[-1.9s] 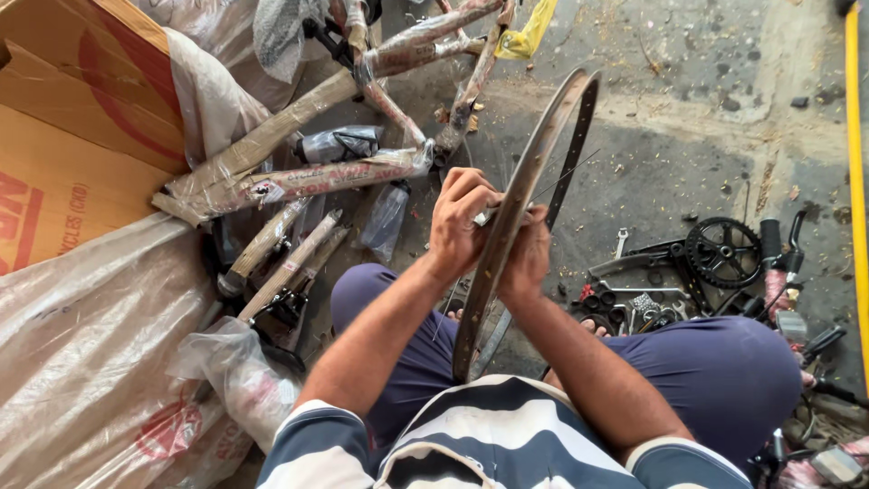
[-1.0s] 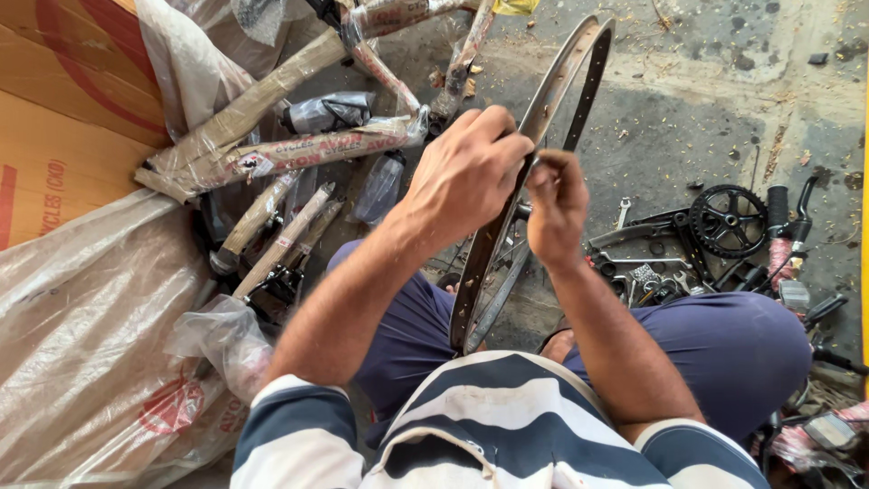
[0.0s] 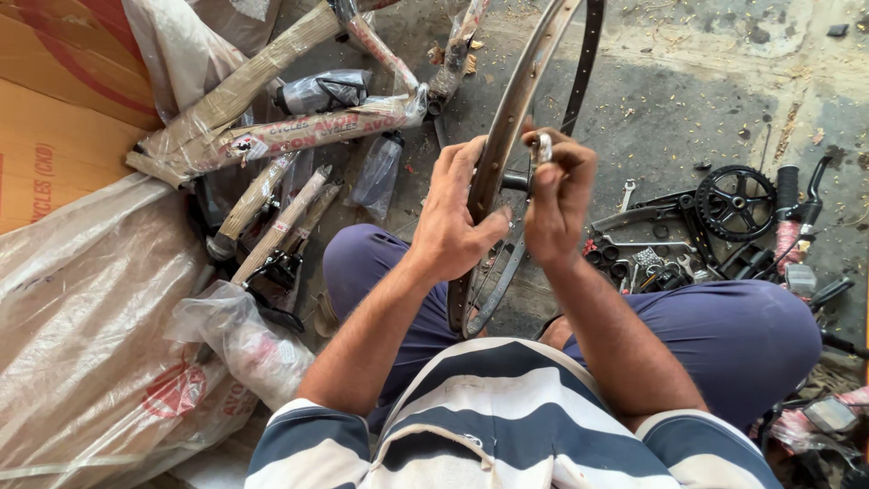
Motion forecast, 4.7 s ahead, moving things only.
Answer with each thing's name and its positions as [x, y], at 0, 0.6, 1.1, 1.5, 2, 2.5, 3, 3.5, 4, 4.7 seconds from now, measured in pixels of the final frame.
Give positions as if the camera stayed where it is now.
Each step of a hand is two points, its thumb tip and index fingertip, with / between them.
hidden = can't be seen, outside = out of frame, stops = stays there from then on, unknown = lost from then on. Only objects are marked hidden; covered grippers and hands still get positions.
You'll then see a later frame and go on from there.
metal bicycle wheel rim with hub and loose spokes: [520, 163] [520, 156] [522, 165] [530, 168] [518, 163] [514, 167] [515, 171] [509, 175] [517, 177] [528, 184]
small silver spoke wrench: [543, 148] [512, 154] [495, 173] [483, 185] [495, 177] [480, 190] [499, 194] [503, 234] hidden hidden
left hand: [509, 213]/[491, 130] [501, 137]/[498, 136] [508, 156]/[508, 146] [514, 214]/[534, 176] [525, 180]/[492, 168] [505, 205]/[502, 152] [476, 176]/[496, 146] [486, 160]/[484, 154] [494, 163]/[485, 156] [423, 130]/[423, 131]
right hand: [553, 169]/[552, 149] [514, 145]/[498, 132] [530, 145]/[519, 136] [518, 154]/[516, 141] [513, 185]/[496, 179] [508, 160]/[489, 189] [504, 194]/[489, 182] [513, 238]/[501, 220] [500, 188]/[502, 172] [500, 208]/[481, 205]

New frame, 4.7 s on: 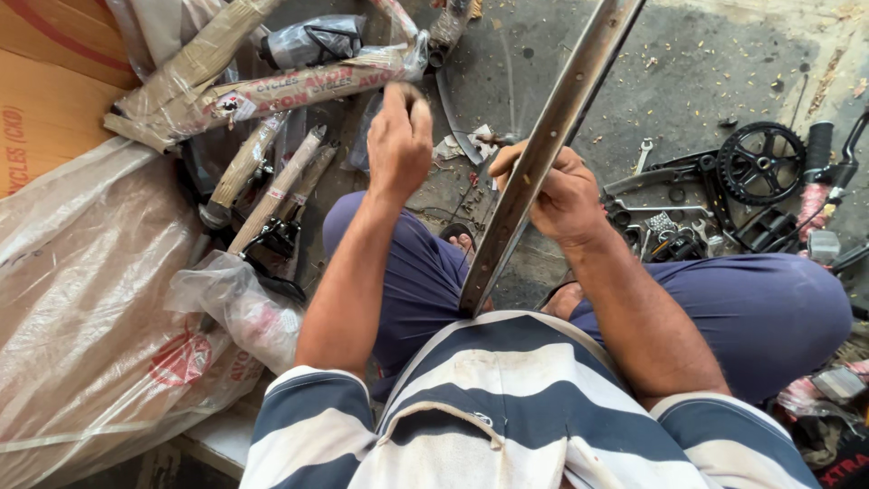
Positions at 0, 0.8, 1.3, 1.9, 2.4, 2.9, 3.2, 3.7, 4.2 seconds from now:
metal bicycle wheel rim with hub and loose spokes: [546, 140] [529, 153] [532, 145] [547, 143] [537, 142] [545, 147] [535, 155] [525, 146] [545, 126]
small silver spoke wrench: hidden [471, 183] [476, 184] [481, 186] [490, 181] hidden hidden hidden hidden
left hand: [427, 78]/[427, 79] [508, 185]/[495, 167] [501, 195]/[499, 153] [529, 190]/[516, 165] [528, 192]/[508, 170] [525, 202]/[523, 165] [499, 187]/[502, 150] [521, 168]/[513, 118] [523, 166]/[519, 113]
right hand: [514, 167]/[492, 164] [514, 182]/[504, 157] [517, 155]/[499, 186] [545, 170]/[504, 162] [522, 174]/[516, 160] [540, 154]/[525, 149] [532, 165]/[504, 162] [519, 160]/[533, 99] [525, 151]/[510, 105]

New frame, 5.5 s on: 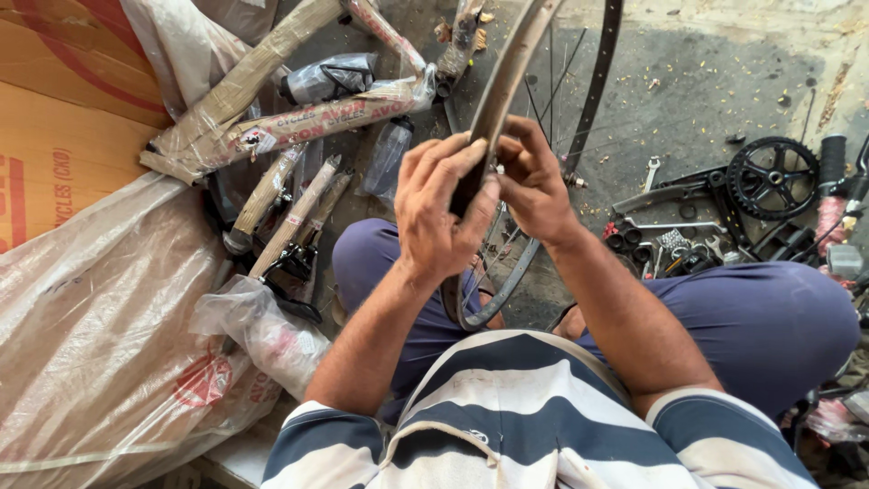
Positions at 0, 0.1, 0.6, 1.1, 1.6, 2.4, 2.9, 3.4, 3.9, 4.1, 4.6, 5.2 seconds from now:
small silver spoke wrench: [498, 170] [497, 163] [501, 157] [498, 156] hidden hidden hidden hidden hidden [530, 151] hidden hidden
left hand: [492, 182]/[480, 138] [494, 184]/[482, 140] [495, 190]/[463, 131] [494, 190]/[459, 131] [500, 193]/[467, 128] [509, 199]/[480, 120] [518, 202]/[490, 128] [516, 193]/[475, 136] [528, 198]/[494, 123] [524, 194]/[489, 128] [522, 193]/[490, 127] [517, 179]/[482, 121]
right hand: [492, 175]/[491, 126] [492, 162]/[482, 125] [509, 163]/[483, 146] [501, 159]/[492, 130] [515, 149]/[507, 134] [513, 146]/[490, 159] [521, 132]/[501, 143] [517, 171]/[502, 141] [533, 134]/[531, 141] [535, 149]/[515, 150] [529, 136]/[522, 121] [502, 161]/[496, 123]

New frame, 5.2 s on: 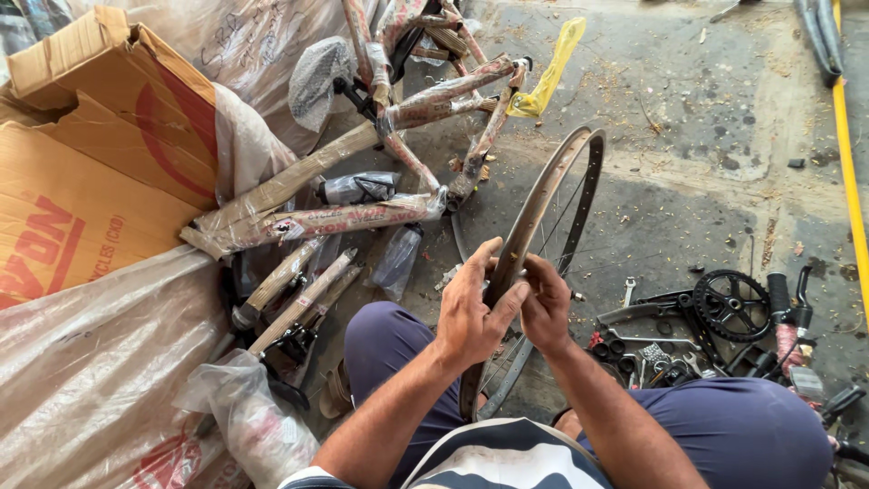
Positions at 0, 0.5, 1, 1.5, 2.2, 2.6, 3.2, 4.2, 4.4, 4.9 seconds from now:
left hand: [522, 289]/[495, 241] [518, 293]/[498, 233] [521, 291]/[493, 240] [528, 301]/[503, 244] [529, 301]/[506, 244] [524, 293]/[502, 245] [534, 306]/[510, 249] [536, 273]/[520, 256] [501, 270]/[504, 250] [516, 280]/[526, 258]
right hand: [511, 273]/[507, 244] [520, 243]/[513, 245] [518, 282]/[515, 249] [532, 258]/[527, 247] [530, 260]/[526, 242] [522, 283]/[525, 249] [538, 251]/[531, 241] [526, 256]/[503, 245] [535, 244]/[514, 247] [536, 256]/[524, 240]

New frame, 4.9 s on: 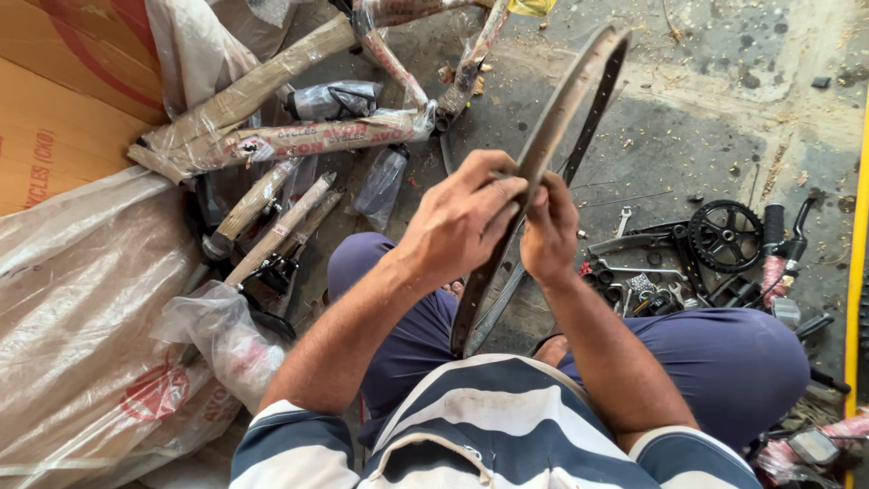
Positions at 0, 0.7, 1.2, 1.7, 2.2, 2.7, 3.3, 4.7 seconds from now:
small silver spoke wrench: hidden hidden hidden hidden [530, 194] [531, 191] [543, 182] hidden
left hand: [514, 207]/[527, 182] [507, 200]/[521, 176] [506, 199]/[520, 178] [507, 197]/[513, 176] [509, 200]/[519, 179] [515, 202]/[521, 181] [516, 199]/[522, 178] [530, 183]/[509, 183]
right hand: [535, 179]/[522, 161] [536, 176]/[532, 159] [506, 202]/[503, 169] [509, 205]/[515, 166] [543, 168]/[520, 168] [526, 186]/[517, 170] [568, 160]/[549, 156] [515, 200]/[520, 204]

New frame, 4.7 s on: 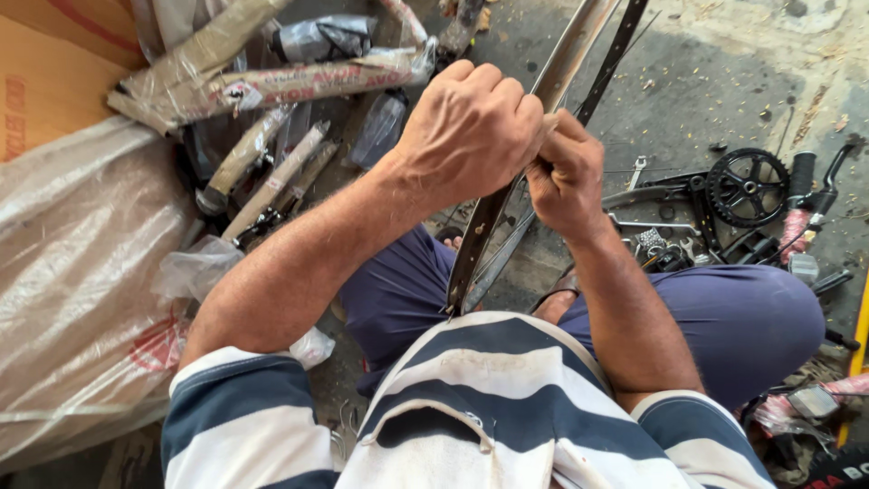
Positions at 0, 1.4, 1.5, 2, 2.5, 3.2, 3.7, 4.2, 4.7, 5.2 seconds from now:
metal bicycle wheel rim with hub and loose spokes: [546, 140] [539, 138] [534, 132] [526, 121] [527, 123] [531, 127] [542, 128] [546, 125] [551, 129] [531, 161]
small silver spoke wrench: hidden [592, 117] [587, 114] [543, 115] [529, 124] [523, 119] [525, 122] [511, 136] [496, 149] [508, 140]
left hand: [533, 125]/[510, 125] [519, 115]/[526, 121] [515, 98]/[522, 105] [492, 93]/[497, 86] [493, 95]/[502, 90] [491, 97]/[501, 91] [506, 109]/[520, 86] [517, 117]/[545, 102] [521, 166]/[546, 126] [536, 181]/[555, 127]
right hand: [517, 146]/[522, 150] [574, 108]/[592, 100] [569, 101]/[587, 106] [527, 128]/[552, 111] [503, 149]/[535, 120] [507, 142]/[525, 123] [533, 116]/[518, 102] [544, 104]/[530, 108] [547, 118]/[548, 104] [569, 116]/[544, 123]

